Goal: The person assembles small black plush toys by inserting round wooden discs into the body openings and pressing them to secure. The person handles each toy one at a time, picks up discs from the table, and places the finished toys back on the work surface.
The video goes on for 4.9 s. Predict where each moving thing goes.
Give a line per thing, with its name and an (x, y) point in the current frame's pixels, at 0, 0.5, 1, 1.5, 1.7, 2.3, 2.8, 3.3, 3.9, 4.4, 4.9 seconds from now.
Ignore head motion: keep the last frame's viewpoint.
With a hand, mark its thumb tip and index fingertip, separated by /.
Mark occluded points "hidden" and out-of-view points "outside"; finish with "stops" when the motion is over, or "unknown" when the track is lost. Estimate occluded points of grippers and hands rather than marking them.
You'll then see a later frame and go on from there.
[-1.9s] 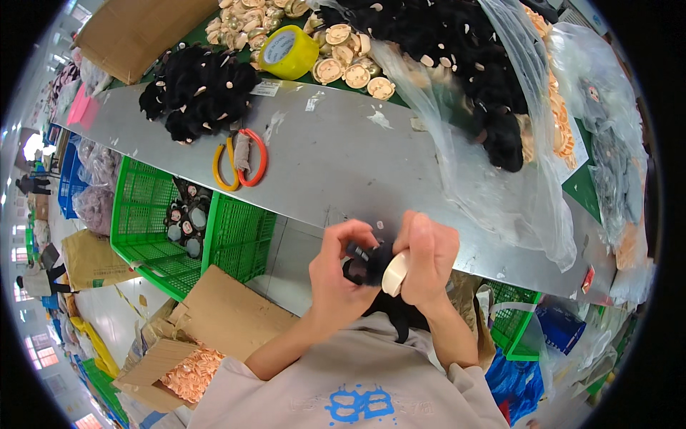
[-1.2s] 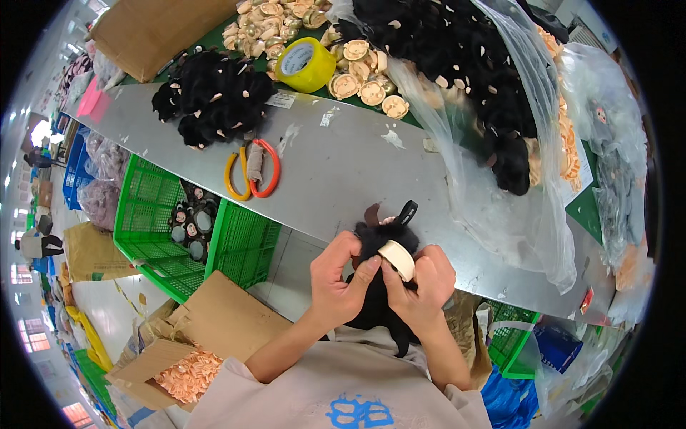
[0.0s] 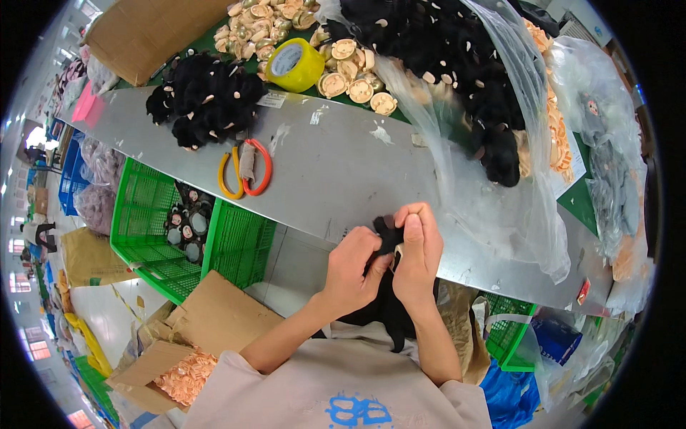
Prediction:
black plush toy with horns: (386, 242) (383, 233) (405, 234) (399, 223) (400, 222) (402, 236) (394, 238) (359, 226) (351, 222) (338, 219) (204, 122)
round beige disc: (399, 253) hidden hidden hidden hidden (405, 246) (404, 240) (362, 226) (360, 224) (345, 215) hidden
left hand: (387, 254)/(379, 251) (384, 246)/(377, 244) (405, 244)/(399, 240) (398, 238)/(393, 238) (401, 245)/(391, 242) (390, 241)/(376, 239) (389, 240)/(376, 240) (348, 226)/(343, 229) (342, 234)/(329, 242) (315, 204)/(300, 211) (241, 113)/(224, 90)
right hand: (416, 215)/(400, 227) (417, 208)/(403, 214) (440, 207)/(413, 221) (437, 192)/(419, 215) (436, 189)/(420, 210) (397, 247)/(424, 204) (401, 237)/(414, 209) (352, 238)/(376, 209) (359, 229)/(373, 209) (382, 233)/(393, 213) (475, 245)/(473, 240)

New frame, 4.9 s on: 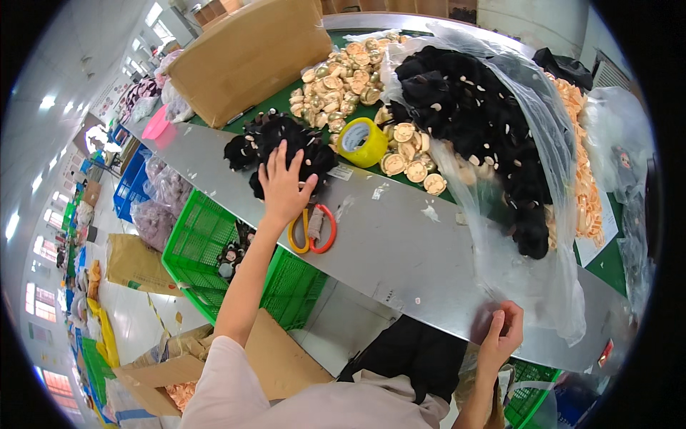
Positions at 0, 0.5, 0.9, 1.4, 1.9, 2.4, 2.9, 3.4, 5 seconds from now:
yellow tape roll: (362, 142) (362, 142) (359, 145) (392, 152) (401, 155) (439, 231) (399, 230) (530, 288) hidden
left hand: (312, 177)/(299, 153) (341, 125)/(334, 111) (344, 129)/(342, 122) (378, 120)/(370, 117) (376, 150)/(379, 127) (412, 218)/(414, 197) (375, 217)/(369, 214) (463, 262)/(464, 251) (418, 166)/(409, 164)
right hand: (501, 311)/(501, 307) (491, 315)/(492, 310) (490, 322)/(491, 318) (489, 314)/(491, 312) (491, 313)/(492, 308) (456, 277)/(485, 242) (471, 217)/(487, 187) (537, 309)/(543, 283) (562, 357)/(560, 349)

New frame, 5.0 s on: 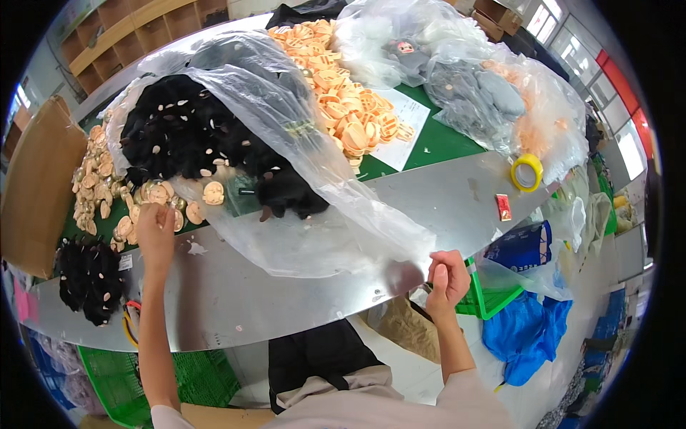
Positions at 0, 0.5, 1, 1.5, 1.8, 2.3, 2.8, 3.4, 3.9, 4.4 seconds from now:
yellow tape roll: (526, 173) (529, 179) (515, 168) (510, 174) stops
small red packet: (504, 207) (504, 207) (504, 207) (507, 183) (507, 142) hidden hidden hidden hidden hidden
round beige disc: (194, 212) (195, 214) (191, 216) (193, 216) (181, 217) (224, 306) hidden hidden hidden (250, 341)
black plush toy with horns: (292, 195) (292, 195) (292, 195) (292, 195) (292, 195) (292, 195) (283, 189) (241, 301) (254, 365) (225, 359)
left hand: (173, 212)/(166, 216) (192, 220)/(186, 205) (174, 218)/(173, 214) (197, 218)/(191, 211) (175, 215)/(171, 217) (218, 303)/(214, 301) (223, 348)/(217, 334) (217, 359)/(198, 333) (238, 389)/(241, 360) (237, 356)/(224, 347)
right hand: (439, 265)/(433, 259) (539, 174)/(544, 173) (516, 178)/(525, 173) (502, 186)/(506, 187) (502, 144)/(506, 142) (438, 147)/(432, 126) (290, 225)/(282, 209) (253, 301)/(258, 304) (253, 332)/(243, 336) (235, 351)/(234, 329)

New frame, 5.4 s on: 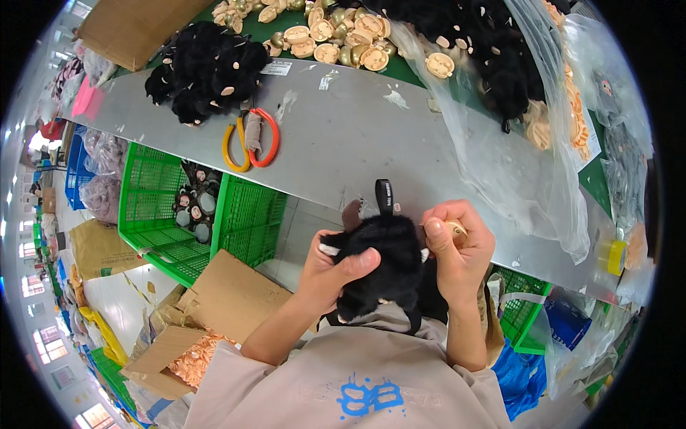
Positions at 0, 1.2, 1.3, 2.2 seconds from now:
round beige disc: (454, 233) (432, 270) (448, 261) (414, 251)
black plush toy with horns: (379, 263) (368, 243) (363, 242) (353, 245)
left hand: (374, 257)/(386, 230) (379, 236)/(383, 218) (375, 234)/(380, 214) (358, 244)/(368, 233)
right hand: (425, 220)/(427, 221) (445, 256)/(420, 232) (455, 257)/(435, 226) (396, 240)/(395, 226)

